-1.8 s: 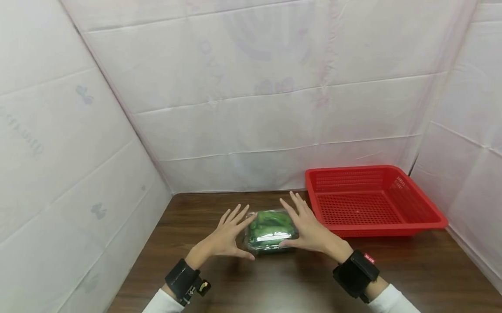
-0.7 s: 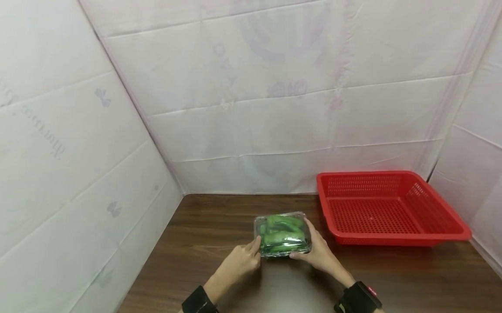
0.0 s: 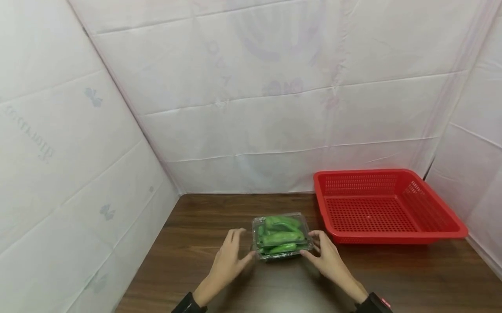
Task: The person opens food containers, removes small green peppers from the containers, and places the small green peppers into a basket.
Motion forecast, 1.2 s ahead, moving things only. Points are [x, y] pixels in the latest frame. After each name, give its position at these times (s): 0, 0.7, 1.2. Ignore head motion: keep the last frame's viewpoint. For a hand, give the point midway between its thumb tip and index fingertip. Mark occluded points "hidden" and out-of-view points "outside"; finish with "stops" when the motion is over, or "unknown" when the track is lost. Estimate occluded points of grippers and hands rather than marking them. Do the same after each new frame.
right hand: [298, 244] [300, 256] [301, 245]

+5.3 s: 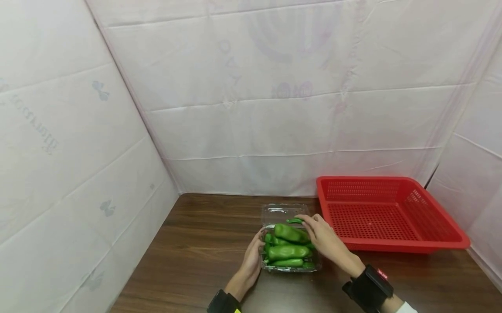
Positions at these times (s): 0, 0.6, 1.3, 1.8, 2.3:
pair of slender green peppers: [298, 221] [294, 214] [293, 215] [295, 204] [299, 200]
right hand: [293, 221] [288, 215] [285, 214] [289, 204] [293, 199]

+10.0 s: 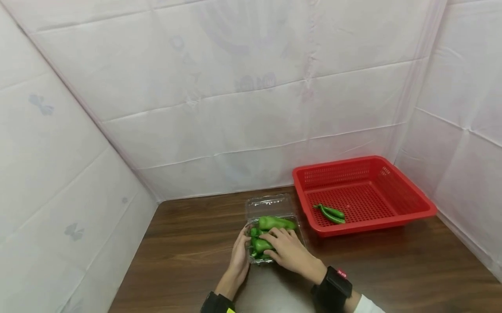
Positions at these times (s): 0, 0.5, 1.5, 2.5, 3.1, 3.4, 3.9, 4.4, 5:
plump green pepper: [264, 244] [268, 243] [271, 234] [269, 231] [270, 229] [274, 231] [277, 229] [277, 217] [283, 201]
right hand: [255, 246] [259, 244] [262, 231] [260, 233] [262, 229] [264, 231] [267, 231] [270, 217] [277, 202]

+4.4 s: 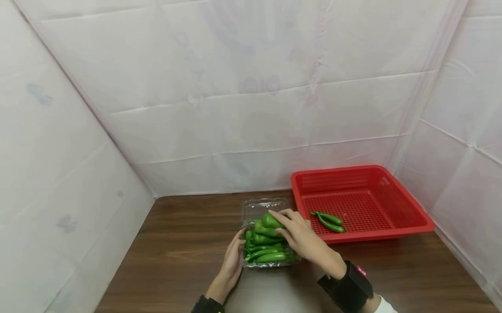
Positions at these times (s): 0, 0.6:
plump green pepper: [273, 222] [280, 206]
right hand: [266, 222] [275, 207]

